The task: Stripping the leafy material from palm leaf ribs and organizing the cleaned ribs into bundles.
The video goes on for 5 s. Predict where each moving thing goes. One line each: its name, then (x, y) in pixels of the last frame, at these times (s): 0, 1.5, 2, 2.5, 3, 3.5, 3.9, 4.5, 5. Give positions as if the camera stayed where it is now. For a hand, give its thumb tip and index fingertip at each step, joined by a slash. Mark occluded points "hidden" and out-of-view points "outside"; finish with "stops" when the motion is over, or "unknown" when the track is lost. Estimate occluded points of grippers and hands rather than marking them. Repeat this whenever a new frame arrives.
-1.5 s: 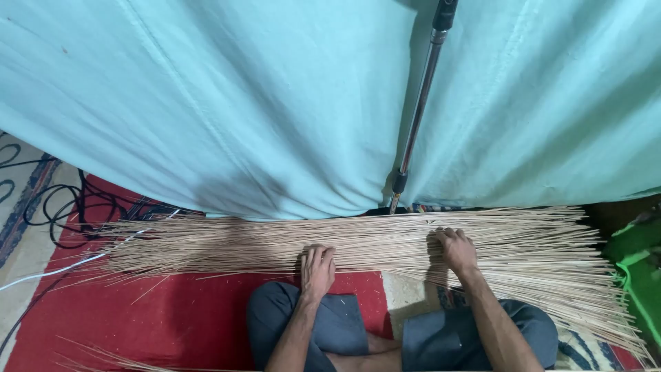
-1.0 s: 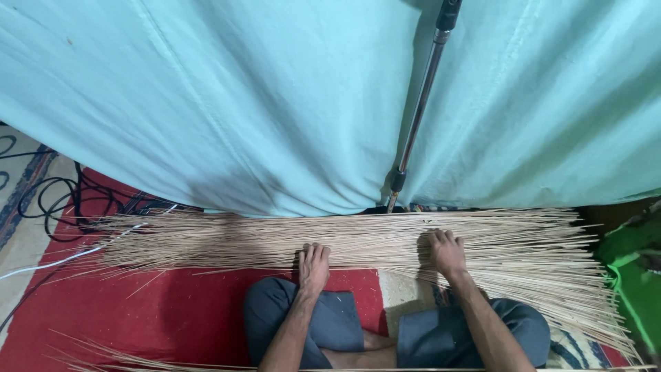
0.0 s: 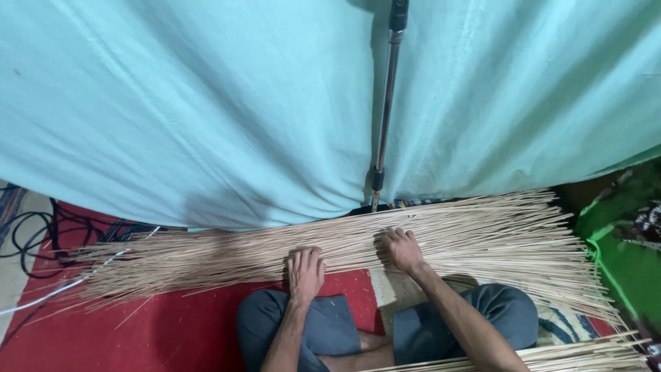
thin tan palm leaf rib: hidden (334, 282) (308, 289) (314, 281) (325, 265) (325, 261) (322, 281) (327, 283) (335, 272)
left hand: (324, 260)/(320, 250) (230, 285)/(243, 285) (288, 282)/(297, 278) (268, 283)/(262, 277) (241, 271)/(244, 272) (245, 268)/(252, 267) (333, 272)/(337, 273) (333, 275)/(340, 272) (312, 274)/(319, 272)
right hand: (389, 246)/(385, 245) (349, 287)/(347, 270) (322, 290)/(312, 278) (354, 277)/(349, 270) (394, 261)/(391, 257) (411, 254)/(410, 252) (369, 279)/(365, 270) (366, 283)/(362, 270) (409, 256)/(408, 248)

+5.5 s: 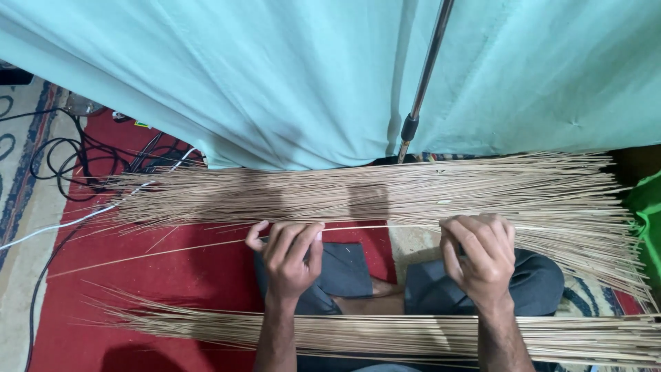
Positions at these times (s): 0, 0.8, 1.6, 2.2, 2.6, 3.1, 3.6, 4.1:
thin tan palm leaf rib: (359, 227) (375, 239) (412, 240) (449, 250) (398, 243) (390, 298) (396, 308) (399, 308)
left hand: (317, 229)/(323, 225) (345, 238)/(355, 236) (335, 237)/(339, 233) (349, 255)/(356, 249) (263, 245)/(265, 240) (236, 306)/(239, 300) (249, 316)/(247, 313) (251, 312)/(250, 311)
right hand: (446, 231)/(445, 222) (398, 242)/(397, 234) (401, 244)/(399, 236) (375, 260)/(371, 248) (421, 252)/(418, 243) (519, 314)/(511, 304) (544, 317)/(539, 312) (593, 321)/(586, 318)

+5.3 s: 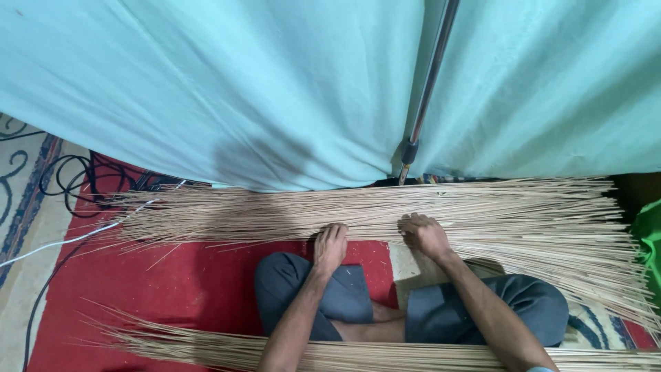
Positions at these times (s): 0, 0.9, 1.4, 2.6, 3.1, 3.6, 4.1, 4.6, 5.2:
thin tan palm leaf rib: hidden (389, 214) (347, 255) (341, 264) (344, 267) (330, 258) (321, 251) (331, 263) (339, 258)
left hand: (345, 237)/(345, 231) (272, 221)/(273, 214) (237, 253)/(251, 249) (314, 261)/(322, 257) (340, 265)/(348, 260) (322, 260)/(326, 252) (291, 251)/(300, 248) (324, 261)/(330, 257) (324, 257)/(332, 254)
right hand: (401, 234)/(401, 231) (516, 209)/(515, 201) (389, 267)/(393, 254) (373, 262)/(369, 260) (373, 264)/(369, 263) (405, 252)/(401, 253) (427, 244)/(425, 245) (398, 259)/(392, 257) (402, 257)/(396, 256)

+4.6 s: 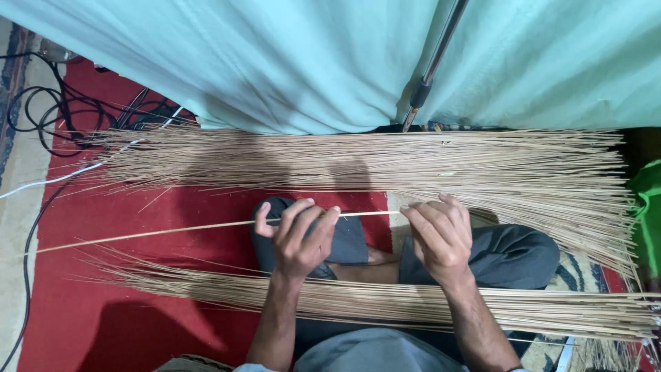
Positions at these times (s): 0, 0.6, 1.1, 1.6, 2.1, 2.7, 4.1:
thin tan palm leaf rib: (341, 215) (348, 211) (354, 207) (357, 206) (356, 210) (347, 253) (360, 274)
left hand: (333, 213)/(340, 209) (333, 210)/(341, 207) (308, 206)/(319, 202) (303, 204)/(315, 200) (326, 209)/(336, 205) (231, 246)/(237, 239) (247, 265)/(250, 261)
right hand: (410, 213)/(403, 210) (413, 211)/(407, 210) (446, 210)/(440, 207) (450, 211)/(443, 210) (421, 222)/(416, 218) (486, 273)/(477, 266) (457, 287)/(450, 281)

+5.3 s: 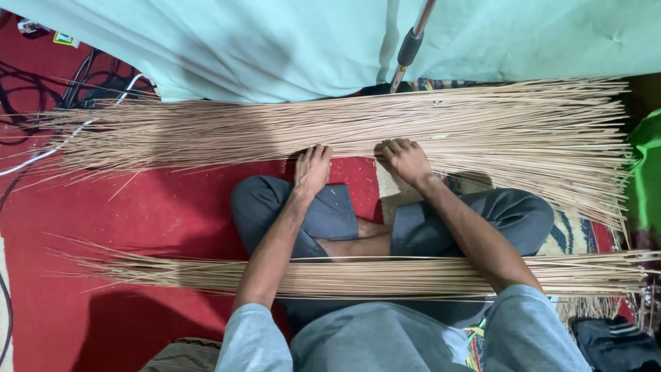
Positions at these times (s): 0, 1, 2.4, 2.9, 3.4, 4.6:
thin tan palm leaf rib: hidden hidden (394, 140) (351, 219) (345, 211) (321, 216)
left hand: (327, 164)/(328, 153) (323, 150)/(322, 148) (231, 166)/(243, 158) (218, 223)/(227, 207) (266, 220)/(280, 207) (356, 208)/(365, 201)
right hand: (386, 159)/(386, 150) (466, 122)/(464, 120) (528, 115)/(525, 105) (370, 219)/(362, 214) (395, 211)/(391, 203) (389, 207)/(382, 208)

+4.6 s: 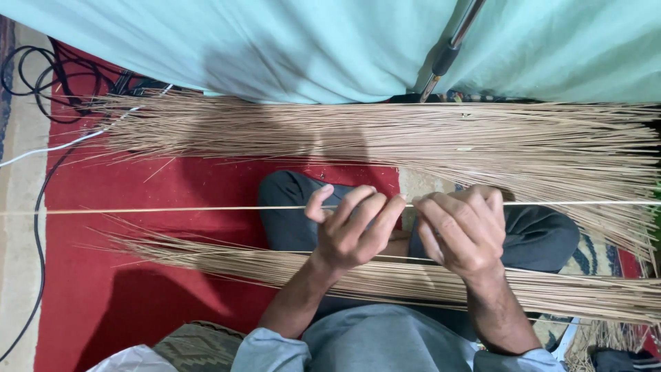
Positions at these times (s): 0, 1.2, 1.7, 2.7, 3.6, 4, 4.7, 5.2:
thin tan palm leaf rib: (356, 207) (334, 210) (335, 200) (392, 209) (404, 200) (442, 219) (483, 231) (415, 226)
left hand: (394, 202)/(404, 196) (401, 201)/(406, 191) (337, 202)/(335, 189) (376, 211)/(372, 205) (344, 198)/(340, 192) (388, 216)/(382, 215) (385, 225)/(375, 222) (246, 213)/(242, 211)
right hand: (426, 204)/(418, 204) (413, 207)/(406, 202) (467, 194)/(458, 195) (425, 215)/(422, 209) (463, 206)/(461, 206) (405, 222)/(405, 217) (403, 227)/(404, 226) (477, 240)/(476, 235)

